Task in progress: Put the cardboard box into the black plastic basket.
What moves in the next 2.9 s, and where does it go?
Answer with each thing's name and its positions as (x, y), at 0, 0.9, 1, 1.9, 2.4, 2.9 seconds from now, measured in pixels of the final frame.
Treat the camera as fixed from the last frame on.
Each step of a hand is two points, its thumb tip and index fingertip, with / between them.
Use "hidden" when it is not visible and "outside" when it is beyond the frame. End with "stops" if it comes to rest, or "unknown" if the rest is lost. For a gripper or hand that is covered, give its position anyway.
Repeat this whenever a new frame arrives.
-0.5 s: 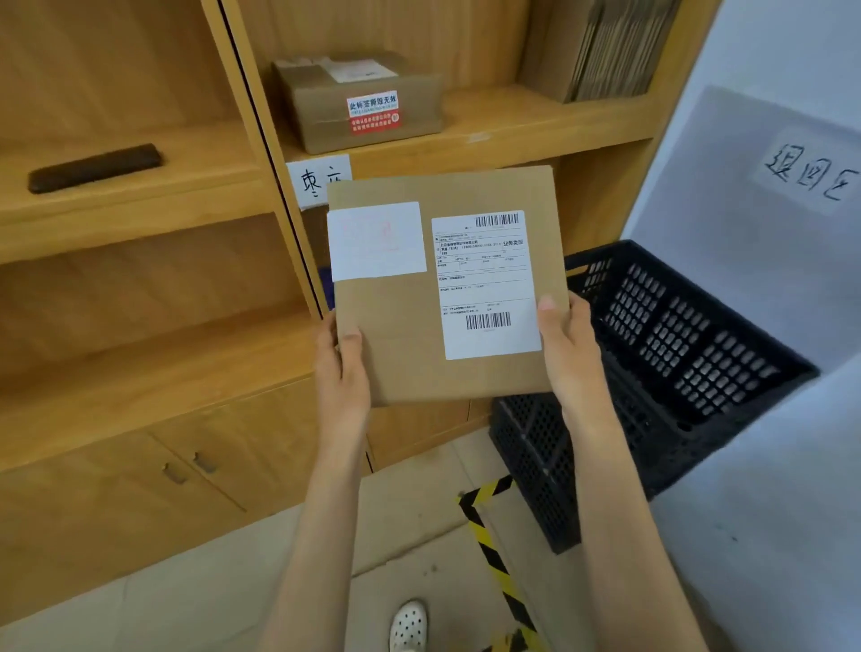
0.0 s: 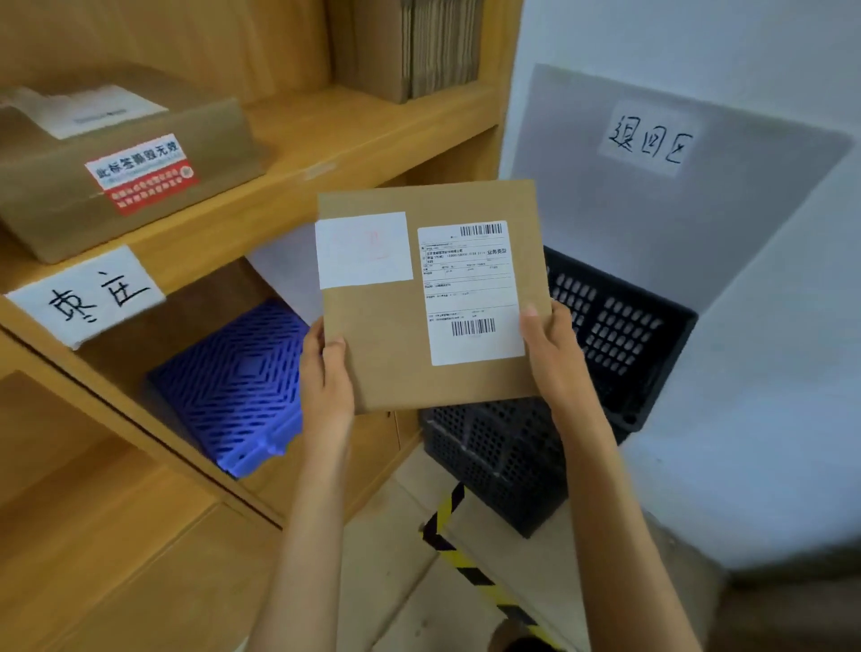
flat brown cardboard box with two white labels: (433, 294) (573, 218) (589, 222) (580, 312) (558, 353) (552, 363)
left hand: (329, 332)/(322, 312) (493, 216)/(498, 215) (508, 215)/(514, 217) (532, 279)/(528, 286) (522, 325)/(516, 335) (513, 346)/(518, 344)
right hand: (532, 301)/(538, 292) (647, 228)/(644, 251) (663, 234)/(661, 258) (636, 327)/(631, 351) (604, 379)/(607, 389) (584, 395)/(611, 395)

